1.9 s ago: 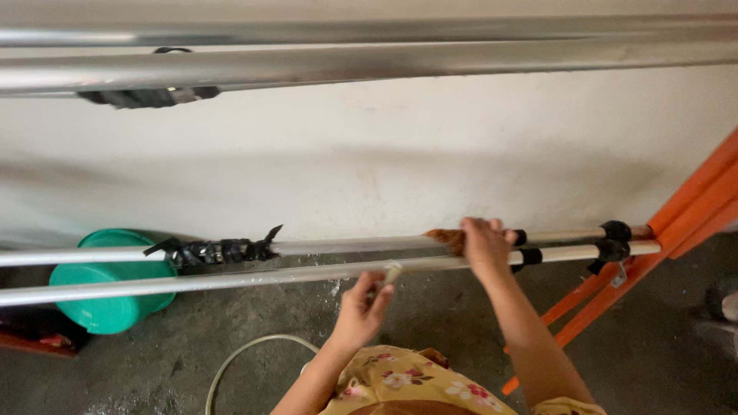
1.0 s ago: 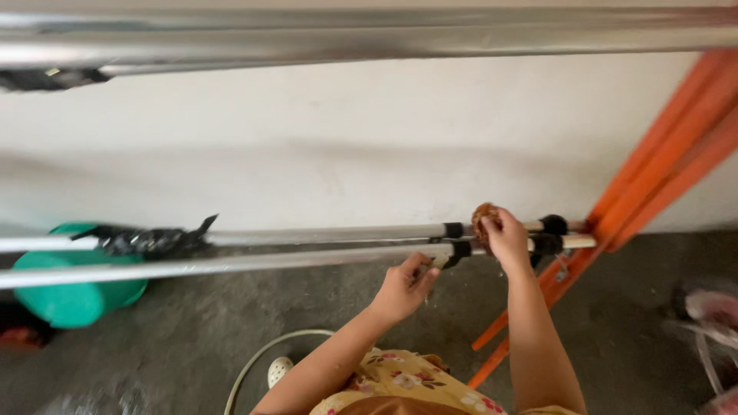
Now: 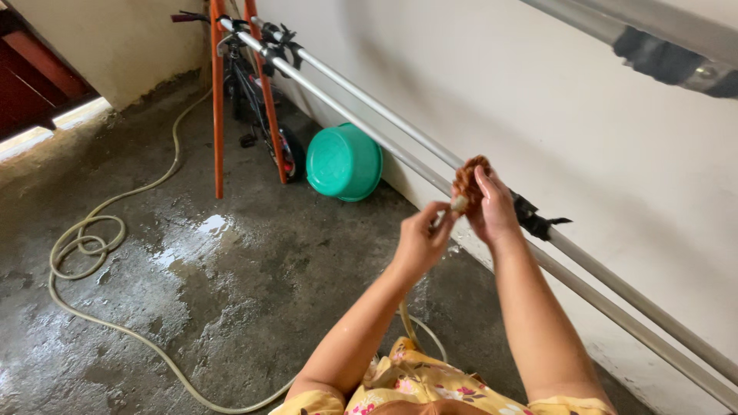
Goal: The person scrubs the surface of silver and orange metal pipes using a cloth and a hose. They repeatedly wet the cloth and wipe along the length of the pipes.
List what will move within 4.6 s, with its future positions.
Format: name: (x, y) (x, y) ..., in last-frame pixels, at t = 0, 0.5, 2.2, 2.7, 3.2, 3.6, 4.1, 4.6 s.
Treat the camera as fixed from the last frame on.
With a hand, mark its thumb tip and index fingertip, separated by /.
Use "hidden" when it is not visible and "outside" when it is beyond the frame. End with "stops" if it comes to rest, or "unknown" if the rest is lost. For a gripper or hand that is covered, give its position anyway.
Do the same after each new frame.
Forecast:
brown-orange cloth: (468, 181) (422, 176) (399, 143) (370, 107) (297, 88) (369, 161) (414, 186) (424, 207)
beige water hose: (454, 207) (399, 169) (341, 97) (357, 112) (295, 96) (330, 107) (377, 164) (400, 191)
left hand: (452, 217)/(452, 213) (402, 174)/(399, 169) (339, 97)/(340, 103) (353, 113)/(367, 104) (296, 103)/(295, 89) (327, 114)/(337, 103) (370, 164)/(389, 159) (406, 203)/(409, 202)
right hand: (476, 173)/(469, 177) (426, 183)/(420, 164) (400, 142)/(402, 145) (376, 102)/(376, 102) (303, 92)/(301, 78) (378, 153)/(384, 151) (409, 185)/(428, 181) (419, 207)/(431, 205)

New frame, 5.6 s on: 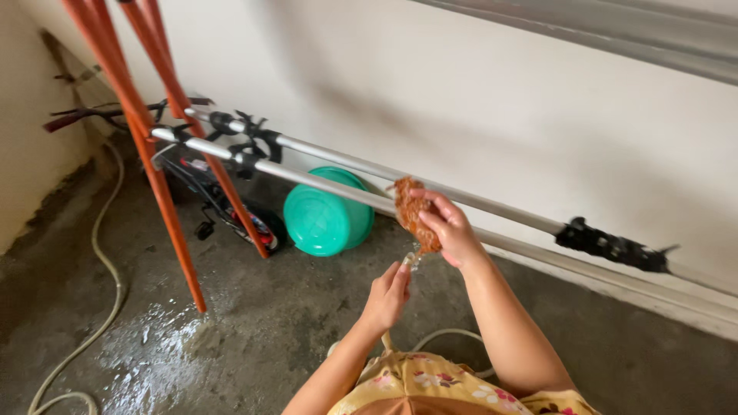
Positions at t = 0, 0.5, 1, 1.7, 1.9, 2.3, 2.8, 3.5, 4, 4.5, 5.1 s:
brown-orange cloth: (414, 212) (347, 196) (278, 183) (515, 254) (549, 276) (429, 236) (482, 253) (438, 256) (342, 292) (236, 313) (187, 190)
beige water hose: (407, 264) (340, 261) (325, 255) (503, 258) (502, 262) (445, 245) (418, 243) (446, 270) (353, 304) (265, 347) (178, 237)
left hand: (404, 264)/(406, 284) (340, 263)/(350, 283) (325, 257)/(335, 275) (501, 257)/(495, 260) (501, 260)/(488, 270) (447, 247)/(442, 253) (418, 243)/(411, 254) (442, 270)/(418, 236) (335, 288)/(342, 283) (238, 316)/(222, 302) (168, 178)/(181, 173)
right hand: (423, 215)/(416, 197) (356, 209)/(361, 183) (306, 188)/(290, 168) (526, 266)/(521, 246) (559, 285)/(563, 259) (440, 237)/(442, 218) (498, 260)/(495, 234) (456, 261)/(443, 244) (347, 282)/(342, 285) (226, 295)/(231, 286) (143, 180)/(144, 175)

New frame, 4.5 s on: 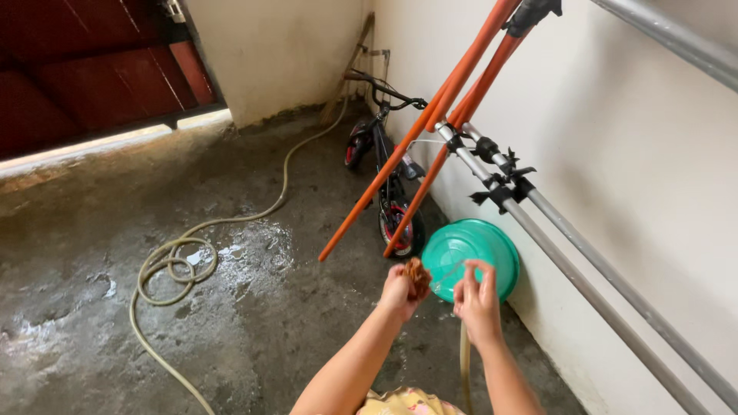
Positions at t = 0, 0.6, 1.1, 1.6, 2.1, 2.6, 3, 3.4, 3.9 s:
brown-orange cloth: (416, 278) (452, 168) outside (443, 111) (499, 41) (424, 139) (425, 137) (409, 154) (362, 184)
beige water hose: (466, 329) (458, 201) (507, 73) (488, 112) (482, 113) (456, 121) (426, 139) (412, 156) (417, 157)
left hand: (418, 282)/(411, 262) (449, 151)/(456, 154) (502, 13)/outside (443, 110)/(440, 101) (497, 49)/(506, 26) (420, 142)/(425, 132) (424, 148)/(420, 129) (406, 164)/(403, 144) (363, 174)/(360, 178)
right hand: (469, 269)/(469, 264) (470, 149)/(469, 146) (519, 59)/(512, 55) (497, 105)/(491, 99) (489, 105)/(486, 100) (458, 119)/(453, 115) (425, 136)/(420, 135) (412, 154)/(406, 155) (418, 156)/(412, 155)

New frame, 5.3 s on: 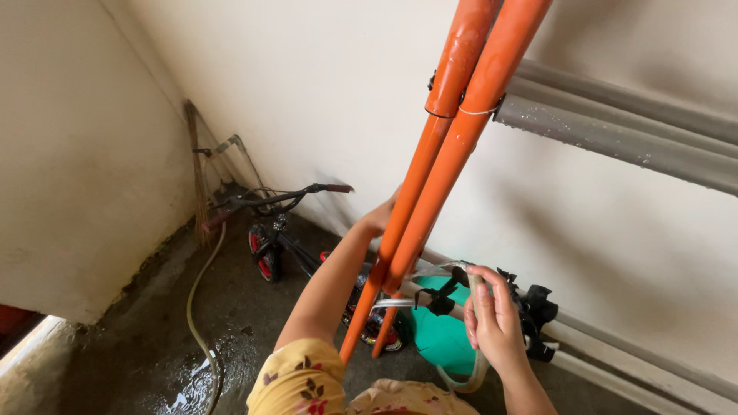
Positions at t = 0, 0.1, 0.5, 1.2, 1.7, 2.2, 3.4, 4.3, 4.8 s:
brown-orange cloth: hidden hidden (330, 260) (376, 309) (371, 309) (337, 342) (456, 181) (379, 306) (340, 349)
beige water hose: (475, 288) (480, 289) (467, 292) (442, 367) (461, 405) (424, 412) (513, 298) (462, 397) (396, 410)
left hand: (425, 223)/(431, 181) (415, 246)/(422, 212) (345, 277)/(332, 264) (396, 326)/(378, 306) (391, 321)/(374, 304) (345, 345)/(330, 335) (447, 208)/(457, 184) (388, 318)/(375, 301) (353, 353)/(344, 345)
right hand: (480, 288)/(468, 272) (484, 282)/(474, 267) (468, 289)/(459, 275) (443, 376)/(433, 359) (460, 403)/(446, 385) outside/(414, 408) (515, 290)/(497, 275) (461, 393)/(448, 377) (393, 405)/(388, 399)

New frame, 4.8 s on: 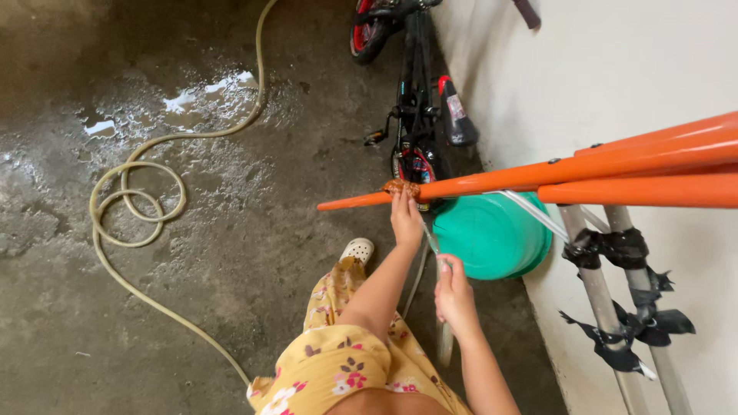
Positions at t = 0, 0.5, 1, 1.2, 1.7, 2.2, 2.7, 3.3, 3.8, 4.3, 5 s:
brown-orange cloth: (401, 189) (591, 292) outside outside outside outside outside outside outside hidden outside
beige water hose: (444, 272) (595, 396) outside outside outside outside outside outside outside outside outside
left hand: (412, 200)/(406, 188) (577, 325)/(598, 305) outside outside outside outside outside outside outside outside outside
right hand: (445, 267)/(439, 259) (602, 402)/(596, 378) outside outside outside outside outside outside outside unknown

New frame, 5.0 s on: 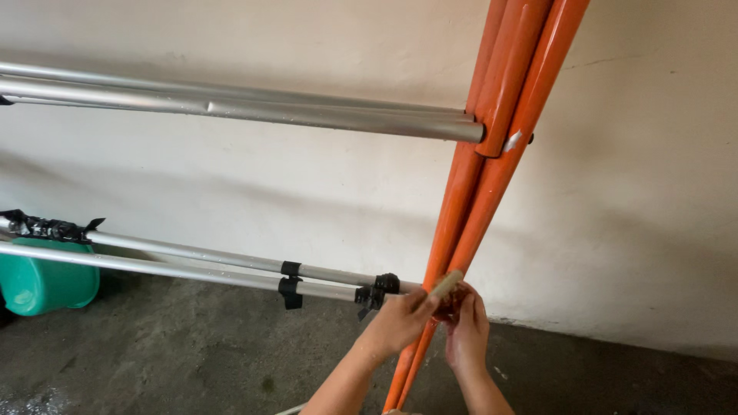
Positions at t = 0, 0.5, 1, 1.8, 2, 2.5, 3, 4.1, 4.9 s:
brown-orange cloth: (452, 302) (469, 190) (426, 315) (521, 7) (512, 111) (458, 315) (447, 345) (379, 394) (374, 404)
beige water hose: (445, 286) (405, 302) (417, 324) (408, 286) (408, 297) (432, 329) (430, 379) outside (357, 405)
left hand: (436, 297)/(429, 316) (397, 315)/(396, 328) (406, 333)/(404, 342) (397, 298)/(399, 317) (399, 308)/(400, 327) (421, 340)/(415, 360) (420, 397)/(411, 412) outside (352, 413)/outside
right hand: (467, 294)/(453, 280) (459, 216)/(448, 202) (432, 320)/(431, 312) (503, 48)/(496, 31) (489, 133)/(488, 112) (453, 326)/(454, 310) (453, 355)/(450, 337) (388, 375)/(384, 372) outside/(366, 411)

